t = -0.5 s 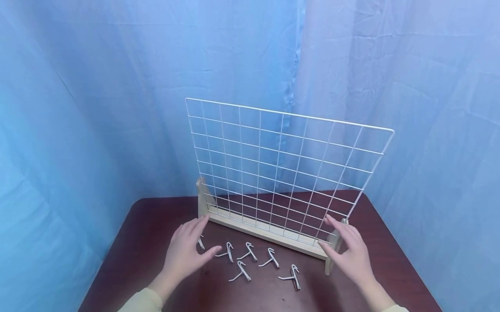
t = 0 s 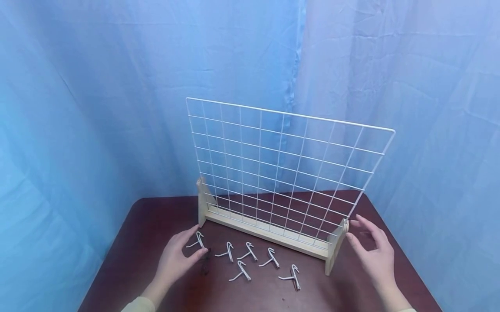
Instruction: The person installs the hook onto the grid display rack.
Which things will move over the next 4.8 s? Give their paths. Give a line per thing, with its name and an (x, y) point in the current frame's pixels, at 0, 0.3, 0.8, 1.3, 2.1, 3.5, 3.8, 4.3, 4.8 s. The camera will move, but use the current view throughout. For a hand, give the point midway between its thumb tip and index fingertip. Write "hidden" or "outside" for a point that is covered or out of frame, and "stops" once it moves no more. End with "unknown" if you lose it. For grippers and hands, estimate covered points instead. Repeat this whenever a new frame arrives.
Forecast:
left hand: (207, 235) (207, 240) (220, 248) (231, 257) (240, 267) (242, 272) (243, 273) (242, 271) (239, 266)

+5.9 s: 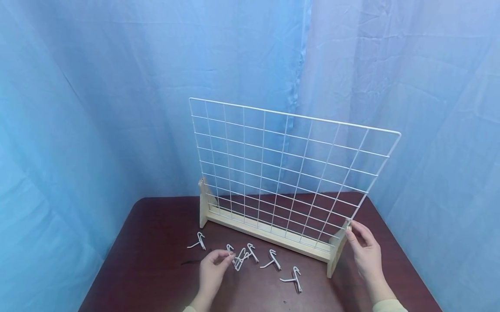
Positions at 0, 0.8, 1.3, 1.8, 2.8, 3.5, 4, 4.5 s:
white metal hook: (240, 259) (233, 234) (227, 213) (223, 195) (219, 167) (219, 156) (220, 157) (221, 160)
left hand: (237, 252) (229, 230) (222, 211) (218, 194) (214, 167) (215, 156) (217, 158) (219, 162)

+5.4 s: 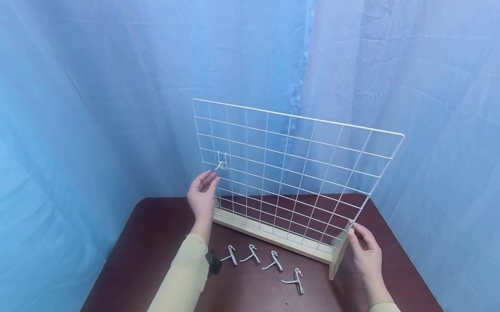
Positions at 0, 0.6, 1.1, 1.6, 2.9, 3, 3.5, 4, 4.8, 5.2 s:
left hand: (218, 174) (223, 193) (232, 207) (244, 224) (271, 259) (273, 262) (282, 270) (290, 275) (292, 277) (292, 278)

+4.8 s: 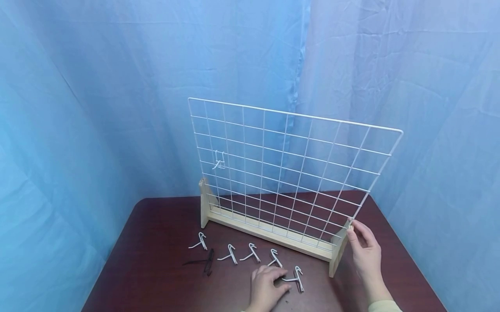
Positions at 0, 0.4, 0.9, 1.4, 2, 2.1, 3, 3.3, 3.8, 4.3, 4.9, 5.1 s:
white metal hook: (298, 279) (298, 279) (298, 279) (298, 279) (296, 278) (295, 278) (296, 275) (295, 269) (284, 255) (272, 246) (259, 221) (255, 217)
left hand: (292, 275) (292, 276) (292, 277) (292, 278) (289, 274) (289, 274) (289, 269) (288, 264) (277, 252) (265, 242) (252, 223) (247, 217)

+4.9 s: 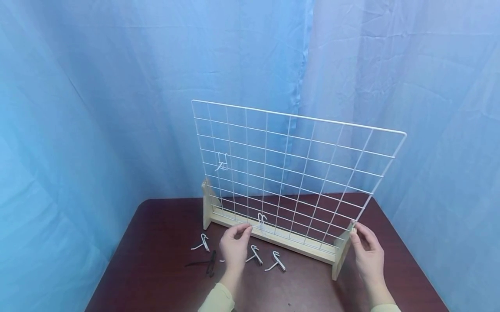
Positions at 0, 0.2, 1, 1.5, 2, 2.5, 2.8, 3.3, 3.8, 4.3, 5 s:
white metal hook: (261, 223) (257, 218) (247, 200) (243, 191) (239, 181) (239, 170) (239, 167) stops
left hand: (254, 225) (250, 218) (240, 201) (236, 192) (232, 182) (232, 173) (232, 168) (232, 164) (233, 166) (234, 170) (238, 179)

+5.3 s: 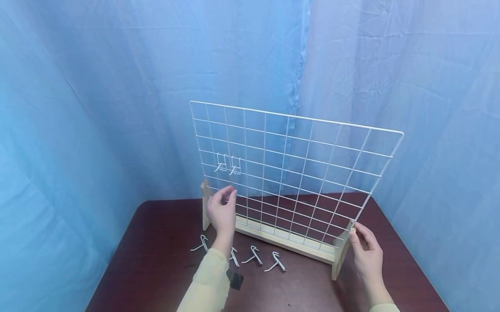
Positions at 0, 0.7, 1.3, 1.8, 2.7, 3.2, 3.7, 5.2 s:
left hand: (238, 188) (236, 206) (223, 215) (211, 223) (201, 241) (201, 243) (202, 246) (199, 249)

